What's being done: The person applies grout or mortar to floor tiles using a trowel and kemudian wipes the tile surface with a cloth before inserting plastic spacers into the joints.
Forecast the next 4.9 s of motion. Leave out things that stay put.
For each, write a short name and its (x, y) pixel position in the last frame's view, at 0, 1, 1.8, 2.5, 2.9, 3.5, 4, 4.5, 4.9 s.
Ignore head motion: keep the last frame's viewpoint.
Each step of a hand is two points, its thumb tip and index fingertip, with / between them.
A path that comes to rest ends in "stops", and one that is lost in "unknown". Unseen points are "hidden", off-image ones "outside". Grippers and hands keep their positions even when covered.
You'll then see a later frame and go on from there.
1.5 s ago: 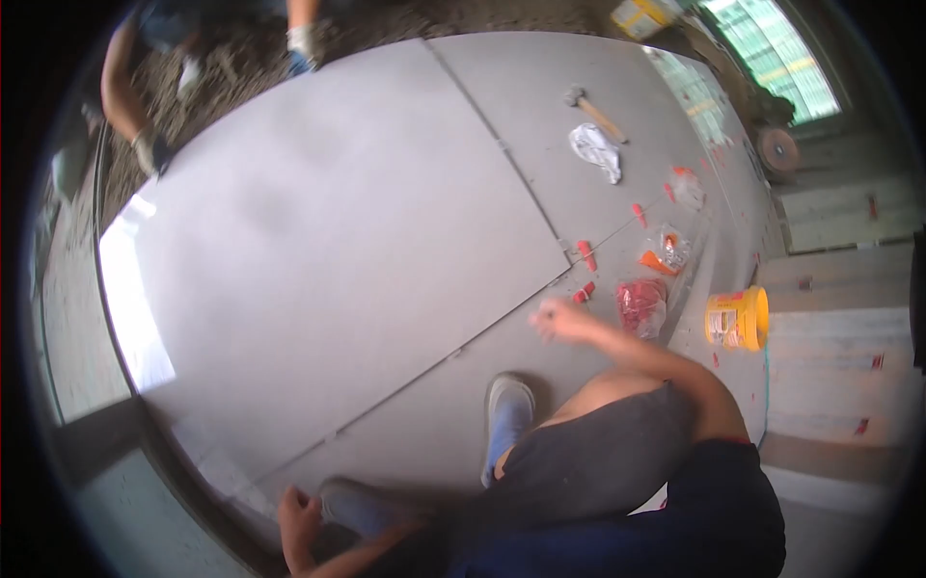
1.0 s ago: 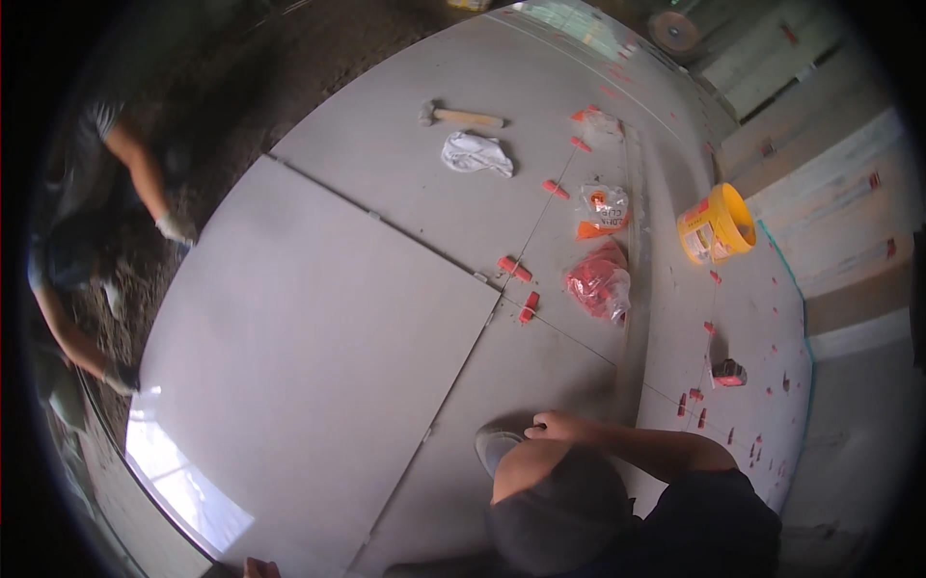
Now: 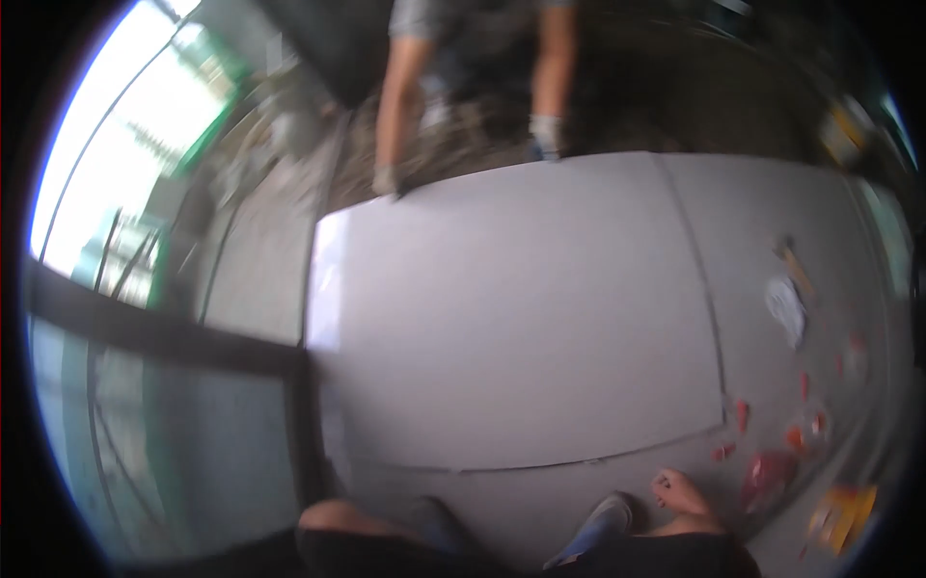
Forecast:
red rubber tile-beating float with white handle: hidden outside (343, 411) (451, 341) (421, 363) (398, 377) (392, 374) (387, 346) (378, 318)
left hand: (361, 536)/(360, 542) outside (352, 487)/(345, 486) (385, 428)/(355, 417) unknown
right hand: (653, 486)/(655, 487) (729, 440)/(734, 448) (580, 473)/(586, 466) (490, 353)/(508, 376) (453, 369)/(473, 388) (427, 393)/(446, 410) (419, 384)/(438, 402) (409, 350)/(427, 365) (401, 330)/(419, 344)

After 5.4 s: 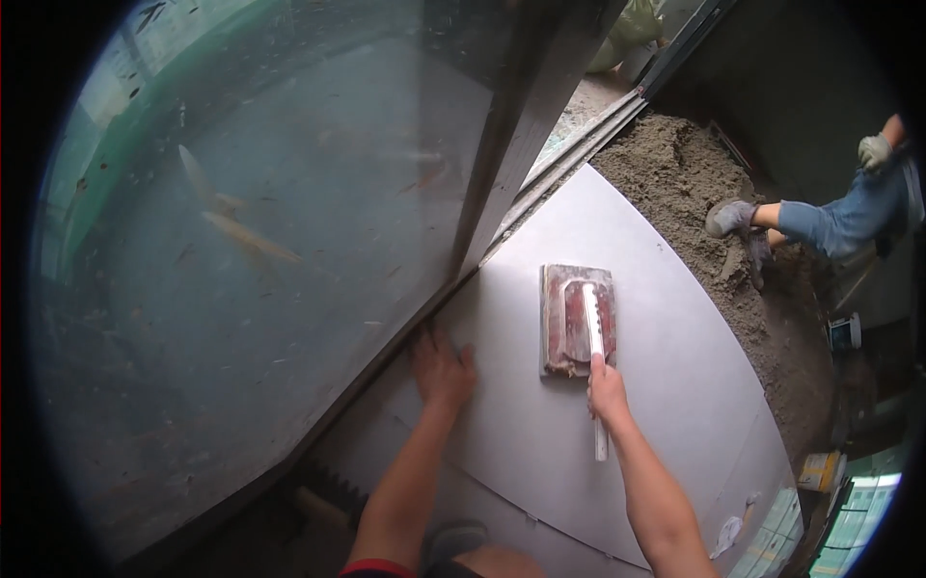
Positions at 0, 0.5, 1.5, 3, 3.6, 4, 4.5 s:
red rubber tile-beating float with white handle: (579, 321) (583, 342) (618, 390) (693, 498) (707, 475) (786, 387) (780, 369)
left hand: (466, 351)/(432, 329) (476, 354)/(439, 333) (500, 362)/(468, 325) (554, 441)/(598, 378) (562, 459)/(599, 390) (572, 468)/(596, 397) (579, 474)/(603, 404)
right hand: (601, 351)/(598, 378) (609, 381)/(604, 405) (651, 426)/(644, 454) (680, 519)/(656, 531) (695, 494)/(673, 504) (766, 426)/(739, 433) (763, 402)/(740, 409)

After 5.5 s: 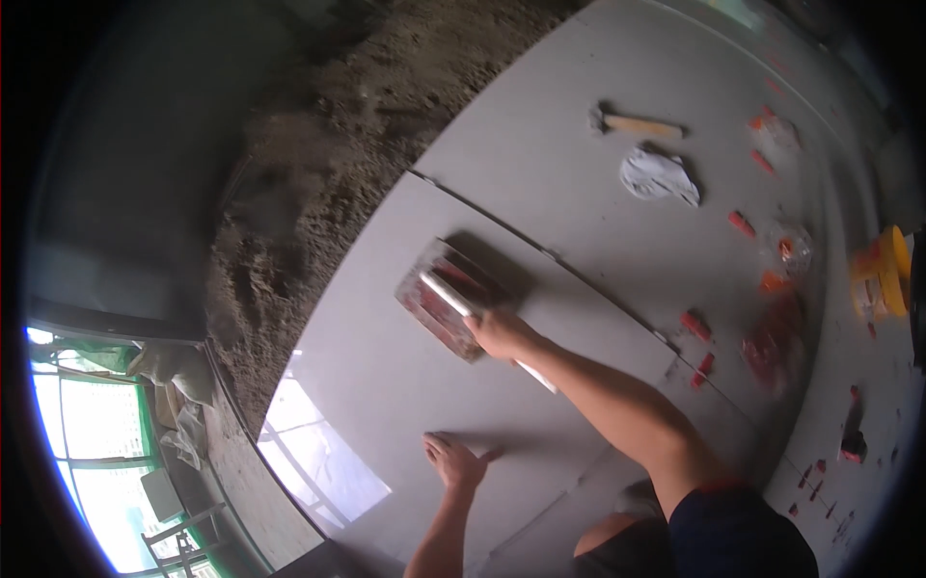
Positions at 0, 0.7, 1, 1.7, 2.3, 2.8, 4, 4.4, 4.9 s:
red rubber tile-beating float with white handle: (451, 298) (543, 368) (534, 365) (527, 339) (488, 294) (447, 273) (471, 313) (495, 344) (540, 397)
left hand: (503, 452)/(435, 434) (488, 458)/(420, 435) (482, 459)/(414, 436) (484, 458)/(420, 428) (479, 421)/(417, 387) (486, 416)/(419, 383) (486, 419)/(419, 385) (467, 416)/(430, 386) (459, 436)/(431, 410)
right hand: (472, 317)/(494, 340) (572, 417)/(580, 421) (574, 421)/(585, 424) (543, 375)/(557, 391) (495, 320)/(513, 338) (446, 296)/(468, 314) (507, 349)/(528, 348) (542, 390)/(563, 385) (565, 424)/(588, 430)

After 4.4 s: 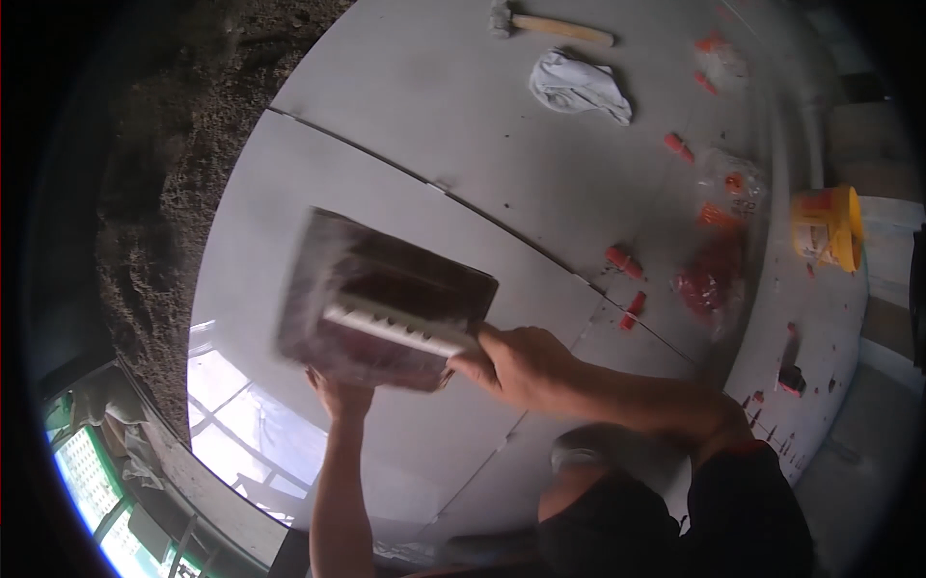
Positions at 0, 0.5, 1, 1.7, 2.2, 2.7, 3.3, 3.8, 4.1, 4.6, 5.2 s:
red rubber tile-beating float with white handle: (388, 303) (455, 350) (369, 406) (300, 451) (332, 518) (367, 443) (369, 396) (381, 299) (362, 304) (326, 409) (293, 461)
left hand: (378, 372)/(332, 345) (374, 398)/(338, 372) (389, 537)/(360, 525) (424, 501)/(394, 508) (446, 504)/(416, 511) (450, 498)/(418, 508) (462, 496)/(422, 505) (456, 491)/(413, 499) (459, 490)/(415, 497) (434, 484)/(392, 484) (432, 485)/(395, 486)
right hand: (454, 358)/(480, 343) (489, 381)/(516, 378) (441, 426)/(459, 403) (397, 473)/(410, 462) (380, 527)/(407, 509) (394, 443)/(421, 443) (376, 382)/(416, 385) (388, 283)/(425, 302) (395, 317)/(429, 299) (345, 403)/(384, 405) (296, 454)/(321, 448)

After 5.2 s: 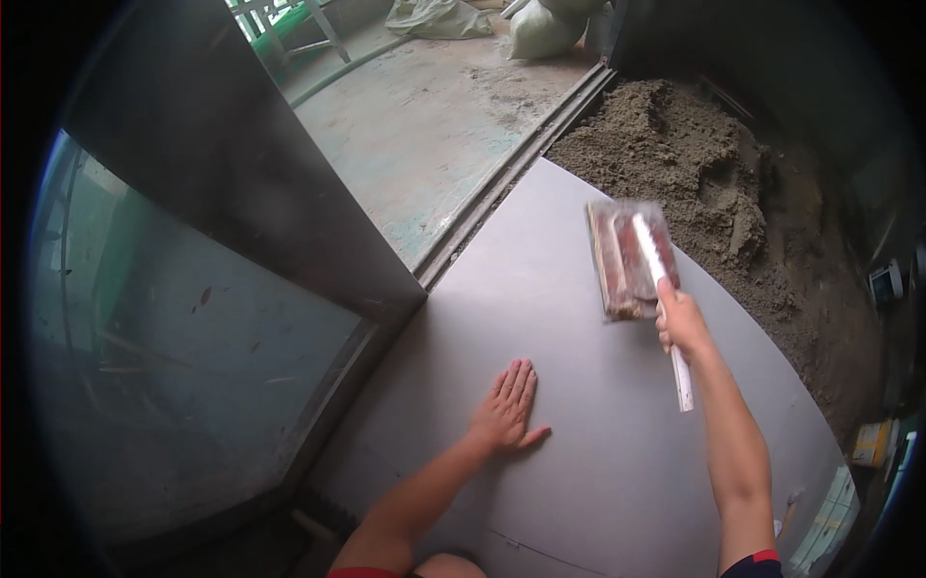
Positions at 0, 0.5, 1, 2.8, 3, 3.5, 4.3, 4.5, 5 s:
red rubber tile-beating float with white handle: (632, 259) (602, 238) (580, 224) (594, 246) (604, 250) (691, 270) (764, 371) (751, 397) (751, 400)
left hand: (551, 423)/(532, 370) (552, 424)/(534, 372) (555, 422)/(537, 370) (500, 303)/(461, 274) (494, 300)/(455, 271) (462, 279)/(430, 251) (566, 359)/(555, 313) stops
right hand: (664, 278)/(663, 310) (633, 252)/(636, 285) (617, 261)/(621, 297) (625, 254)/(626, 286) (623, 274)/(622, 302) (707, 327)/(688, 353) (774, 398)/(751, 419) (764, 408)/(746, 426) (762, 406)/(743, 427)

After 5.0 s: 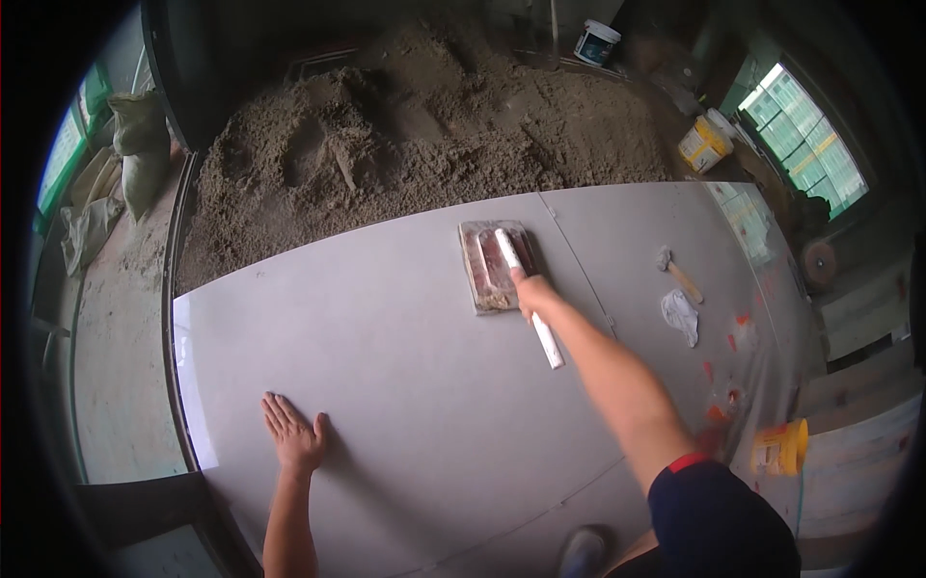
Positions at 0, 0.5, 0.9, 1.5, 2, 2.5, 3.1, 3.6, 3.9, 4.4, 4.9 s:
red rubber tile-beating float with white handle: (498, 266) (471, 272) (455, 332) (409, 376) (336, 434) (284, 505) (308, 520) (317, 508) (327, 494) (276, 404) (279, 398)
left hand: (318, 417)/(276, 398) (311, 420)/(268, 402) (318, 423)/(277, 401) (359, 534)/(316, 525) (358, 543)/(316, 545) (366, 554)/(329, 561) unknown
right hand: (514, 258)/(519, 290) (493, 266)/(504, 300) (490, 325)/(508, 353) (470, 382)/(492, 407) (411, 455)/(439, 468) (351, 523)/(379, 514) (333, 524)/(363, 514) (340, 508)/(375, 500) (350, 494)/(383, 497) (288, 399)/(312, 408) (286, 392)/(309, 398)

